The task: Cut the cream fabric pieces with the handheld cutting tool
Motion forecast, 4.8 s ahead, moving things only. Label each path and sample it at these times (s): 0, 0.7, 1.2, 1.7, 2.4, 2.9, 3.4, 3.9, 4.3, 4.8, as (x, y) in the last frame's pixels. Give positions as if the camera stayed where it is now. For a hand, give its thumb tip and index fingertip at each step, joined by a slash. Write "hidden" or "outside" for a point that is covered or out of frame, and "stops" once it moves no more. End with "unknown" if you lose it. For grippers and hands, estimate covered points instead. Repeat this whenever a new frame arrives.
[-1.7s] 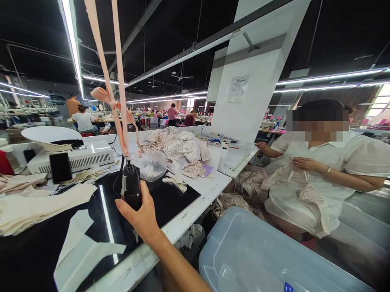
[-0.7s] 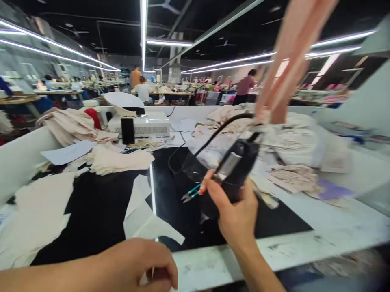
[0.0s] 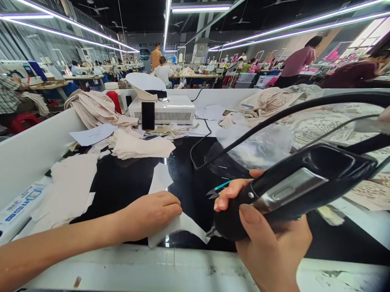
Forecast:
black handheld cutting tool: (292, 191) (297, 195) (296, 204) (285, 210) (254, 183) (256, 170) (263, 180) (246, 186) (231, 179) (229, 170)
curved cream fabric piece: (168, 211) (168, 207) (167, 208) (166, 209) (166, 209) (165, 207) (167, 207) (166, 205) (167, 203) (167, 202)
left hand: (173, 211)/(178, 217) (174, 221)/(188, 223) (175, 225)/(184, 228) (198, 274)/(195, 231) (199, 276)/(195, 231) (196, 274)/(196, 232) (187, 258)/(188, 228) (189, 266)/(187, 229) (188, 263)/(187, 229) (188, 262)/(188, 228)
right hand: (239, 198)/(252, 175) (237, 198)/(254, 178) (240, 203)/(258, 182) (235, 204)/(254, 183) (213, 179)/(235, 166) (209, 176)/(226, 163) (213, 181)/(233, 169) (210, 181)/(234, 168) (198, 176)/(221, 160) (195, 169)/(219, 156)

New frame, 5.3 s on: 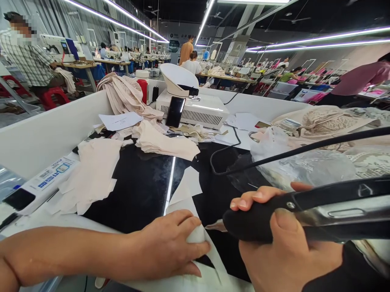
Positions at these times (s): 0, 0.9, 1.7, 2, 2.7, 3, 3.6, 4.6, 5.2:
black handheld cutting tool: (317, 215) outside outside outside (382, 281) outside (357, 239) outside (388, 262)
curved cream fabric piece: (186, 208) (189, 211) (184, 236) (184, 228) (181, 227) (174, 228) (189, 225) (185, 225) (185, 223)
left hand: (201, 278)/(206, 244) (166, 216)/(178, 215) (187, 212)/(197, 223) (213, 262)/(206, 264) (202, 249)/(211, 255) (191, 248)/(208, 264) (189, 235)/(222, 266) (201, 241)/(211, 243) (197, 234)/(211, 244)
right hand: (260, 193)/(290, 185) (307, 215)/(332, 202) (340, 252)/(339, 224) (323, 255)/(329, 227) (315, 260)/(333, 230) (303, 257)/(326, 240) (296, 235)/(316, 234) (315, 235)/(328, 216) (308, 234)/(326, 214)

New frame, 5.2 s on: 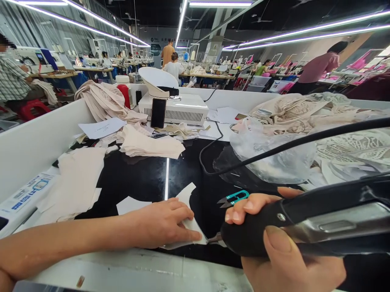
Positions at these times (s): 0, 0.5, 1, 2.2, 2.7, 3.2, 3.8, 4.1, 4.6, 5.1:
black handheld cutting tool: (317, 222) (292, 199) (286, 194) (290, 206) (283, 203) (273, 189) (275, 189) (282, 197) (278, 198) (266, 186)
curved cream fabric piece: (174, 221) (173, 221) (174, 222) (175, 238) (175, 239) (177, 239) (180, 254) (175, 252) (174, 251) (173, 249)
left hand: (186, 229)/(199, 237) (188, 230)/(201, 239) (185, 227)/(202, 238) (185, 230)/(191, 227) (184, 230)/(191, 228) (184, 227)/(192, 227) (188, 251)/(194, 233) (187, 220)/(191, 222) (184, 227)/(192, 225) (183, 227)/(191, 226)
right hand: (260, 210)/(277, 190) (246, 189)/(269, 174) (240, 184)/(263, 172) (240, 200)/(262, 183) (247, 195)/(263, 179) (231, 179)/(253, 169) (226, 182)/(252, 169) (231, 191)/(256, 175) (236, 191)/(256, 175) (227, 178)/(249, 166)

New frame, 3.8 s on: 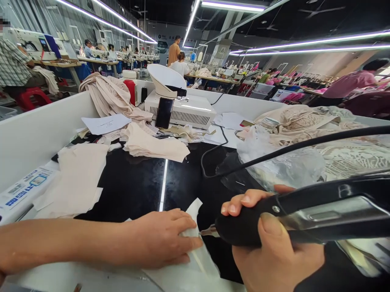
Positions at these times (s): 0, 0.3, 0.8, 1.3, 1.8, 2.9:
black handheld cutting tool: (311, 215) (321, 227) (314, 227) (298, 209) (292, 198) hidden
curved cream fabric piece: (182, 264) (177, 262) (176, 261) (174, 258) (174, 257) (173, 240)
left hand: (190, 261)/(197, 242) (192, 228)/(194, 230) (187, 235)/(195, 233) (187, 235)/(194, 234) (187, 234)/(194, 233) (173, 216)/(184, 214)
right hand: (250, 200)/(276, 187) (256, 211)/(283, 195) (263, 213)/(282, 195) (250, 195)/(272, 183) (239, 185)/(266, 175) unknown

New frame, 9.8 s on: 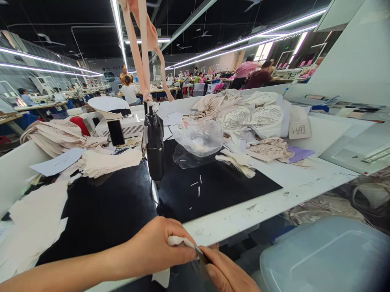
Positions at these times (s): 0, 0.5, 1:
left hand: (196, 256)/(200, 257) (198, 258)/(201, 260) (197, 263)/(200, 271)

